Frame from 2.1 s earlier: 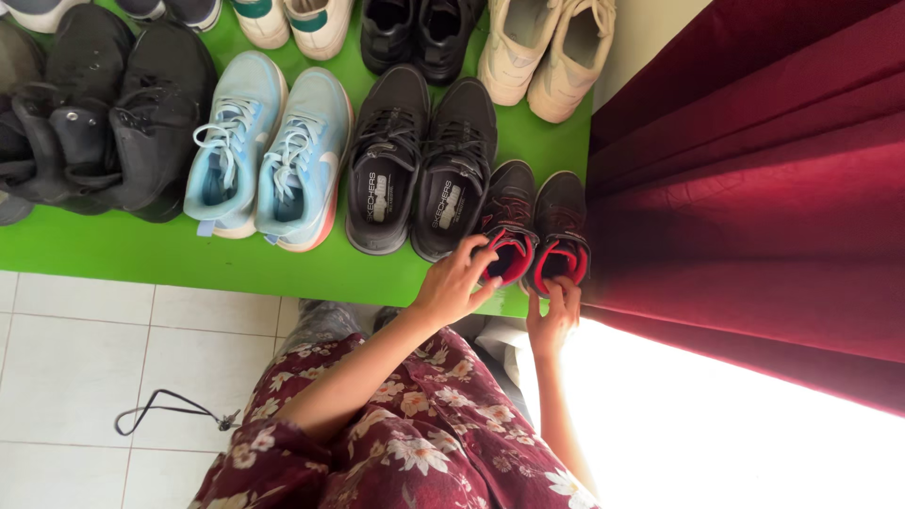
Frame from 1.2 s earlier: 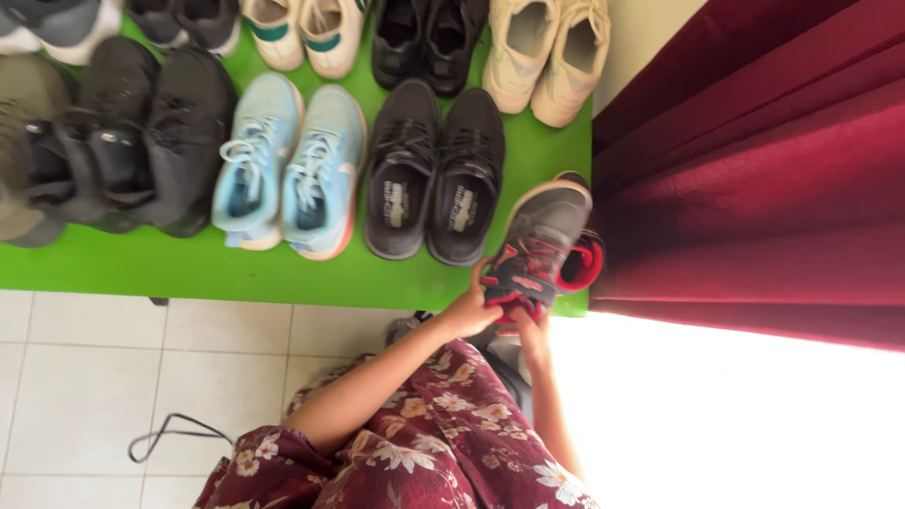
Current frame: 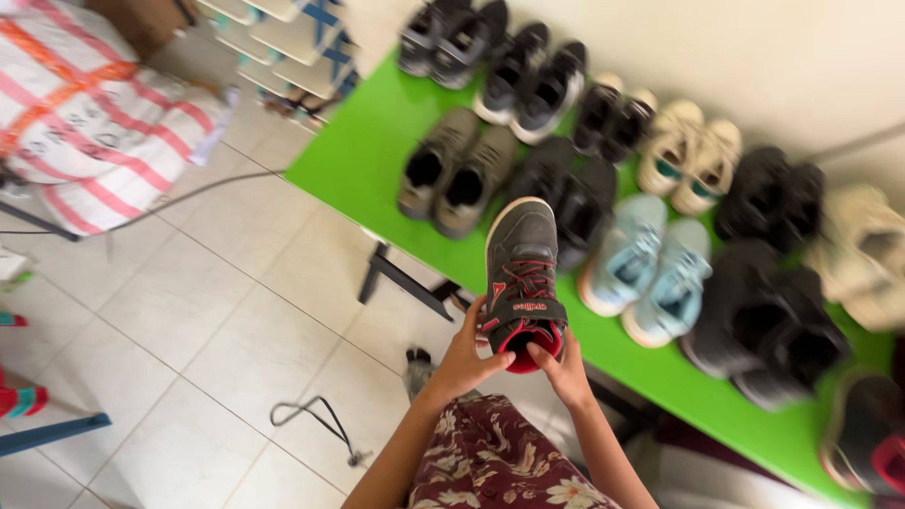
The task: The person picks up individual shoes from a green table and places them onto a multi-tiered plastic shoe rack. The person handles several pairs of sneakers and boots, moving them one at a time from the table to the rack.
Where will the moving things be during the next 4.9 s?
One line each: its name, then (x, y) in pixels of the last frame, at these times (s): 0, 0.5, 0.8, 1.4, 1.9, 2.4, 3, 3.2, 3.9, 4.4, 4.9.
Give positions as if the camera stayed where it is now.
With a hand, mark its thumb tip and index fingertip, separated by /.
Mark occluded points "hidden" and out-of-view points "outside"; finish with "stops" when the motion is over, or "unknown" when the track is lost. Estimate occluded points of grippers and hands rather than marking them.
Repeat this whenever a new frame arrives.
black and red high-top sneaker: (522, 283) (399, 161) (339, 111) (247, 67) outside outside outside outside outside outside outside
left hand: (511, 357)/(486, 294) (404, 230)/(378, 191) (342, 175)/(322, 139) (242, 123)/(239, 97) (218, 22)/(212, 2) outside outside outside outside outside outside
right hand: (532, 346)/(540, 315) (424, 223)/(430, 200) (365, 174)/(374, 155) (266, 125)/(287, 118) (248, 35)/(267, 29) outside outside outside outside outside outside

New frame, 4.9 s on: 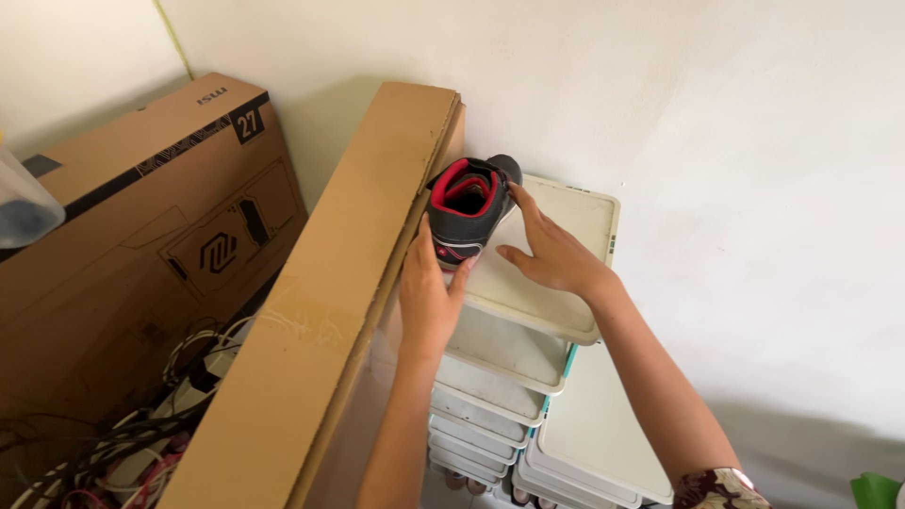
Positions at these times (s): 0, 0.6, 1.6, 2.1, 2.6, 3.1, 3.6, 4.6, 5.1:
black and red high-top sneaker: (471, 206) (452, 210) (488, 250) (488, 250) (488, 250) hidden hidden hidden hidden
left hand: (472, 259)/(423, 215) (443, 277)/(400, 237) (451, 303)/(415, 266) (532, 438)/(497, 388) outside outside outside unknown
right hand: (500, 251)/(516, 184) (511, 216)/(501, 174) (537, 265)/(526, 219) (597, 437)/(621, 376) outside outside outside unknown

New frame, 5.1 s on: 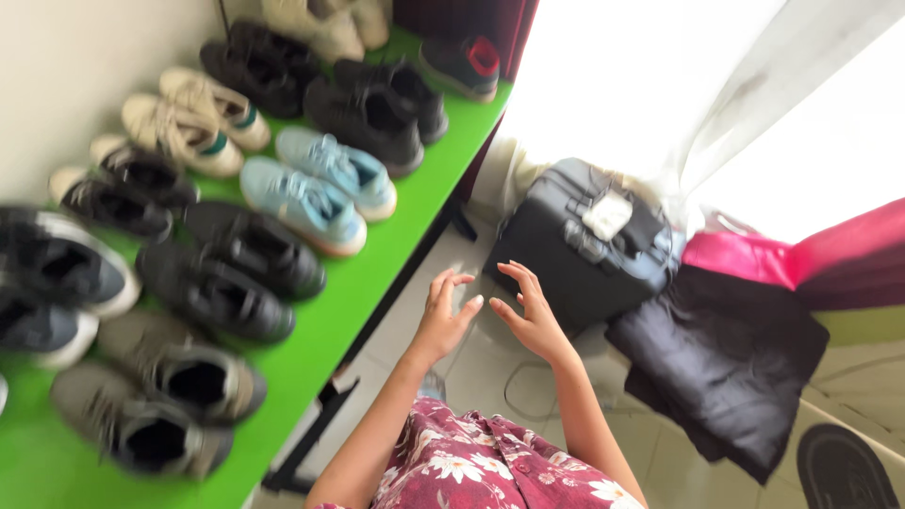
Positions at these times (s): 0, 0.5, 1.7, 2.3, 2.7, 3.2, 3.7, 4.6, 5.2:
black and red high-top sneaker: (461, 65) (461, 65) (455, 84) (468, 76) (466, 88) (475, 104) (500, 103) (458, 212) (280, 489)
left hand: (477, 301)/(469, 279) (482, 170)/(472, 154) (467, 83)/(439, 70) (464, 67)/(464, 41) (464, 75)/(464, 62) (472, 87)/(468, 78) (508, 101)/(465, 79) (520, 251)/(441, 225) outside
right hand: (492, 302)/(500, 267) (499, 165)/(506, 143) (482, 78)/(481, 52) (484, 86)/(492, 71) (483, 98)/(491, 86) (486, 118)/(493, 97) (518, 113)/(523, 83) (529, 234)/(482, 183) outside/(289, 465)

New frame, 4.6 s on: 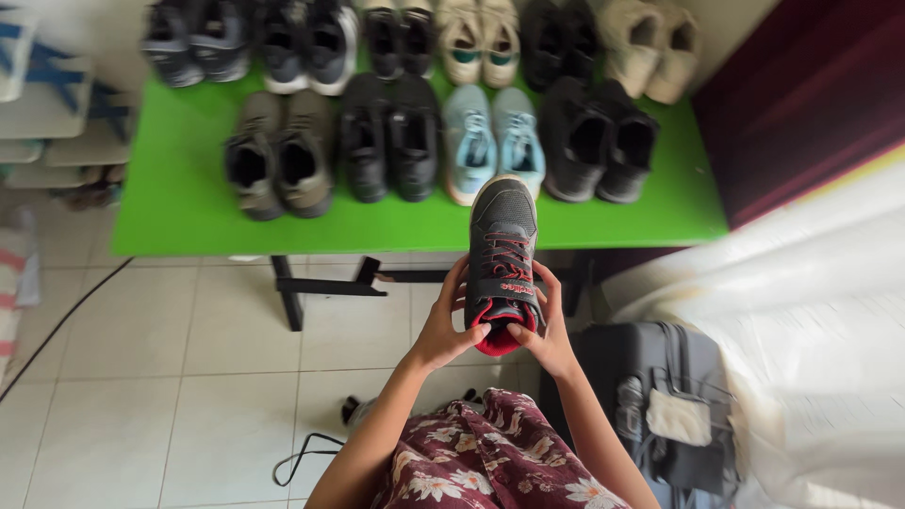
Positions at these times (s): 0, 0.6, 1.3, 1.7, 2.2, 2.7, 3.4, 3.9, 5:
black and red high-top sneaker: (503, 264) (168, 284) outside outside outside outside outside outside outside
left hand: (486, 329)/(468, 253) (152, 365)/(129, 285) outside outside outside outside outside outside outside
right hand: (509, 329)/(533, 263) (188, 354)/(221, 266) (7, 253)/(27, 193) outside/(27, 136) outside outside outside outside outside

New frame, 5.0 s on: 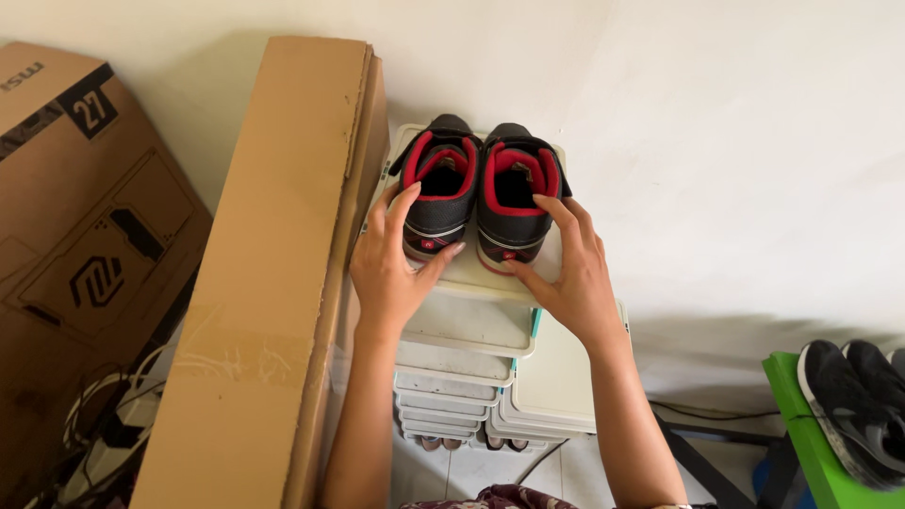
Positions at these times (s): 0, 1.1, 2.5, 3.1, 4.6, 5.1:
black and red high-top sneaker: (437, 185) (416, 221) (416, 221) hidden hidden hidden
black and red high-top sneaker: (515, 195) (493, 230) (493, 230) hidden hidden hidden
left hand: (461, 242)/(413, 182) (432, 264)/(395, 234) outside outside outside outside
right hand: (506, 263)/(542, 194) (513, 281)/(549, 225) outside outside outside outside

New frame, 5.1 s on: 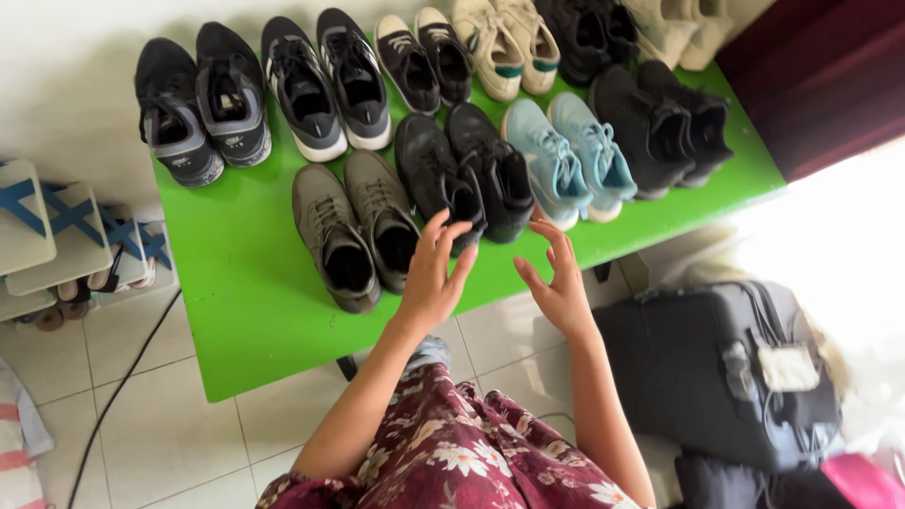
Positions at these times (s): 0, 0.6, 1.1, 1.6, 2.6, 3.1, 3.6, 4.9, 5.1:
black canvas sneaker with white toe cap: (407, 65) (407, 65) (407, 65) (438, 71) (499, 53) (518, 122) (528, 190) (257, 489) outside
left hand: (473, 249)/(465, 225) (500, 142)/(487, 132) (463, 106)/(436, 103) (453, 116)/(431, 124) (520, 114)/(471, 84) (515, 166)/(489, 127) (514, 233)/(503, 202) outside outside
right hand: (516, 261)/(532, 224) (527, 145)/(527, 123) (482, 112)/(472, 93) (470, 110)/(468, 98) (521, 90)/(514, 77) (550, 155)/(533, 152) (559, 224)/(548, 228) outside/(288, 463) outside/(223, 480)

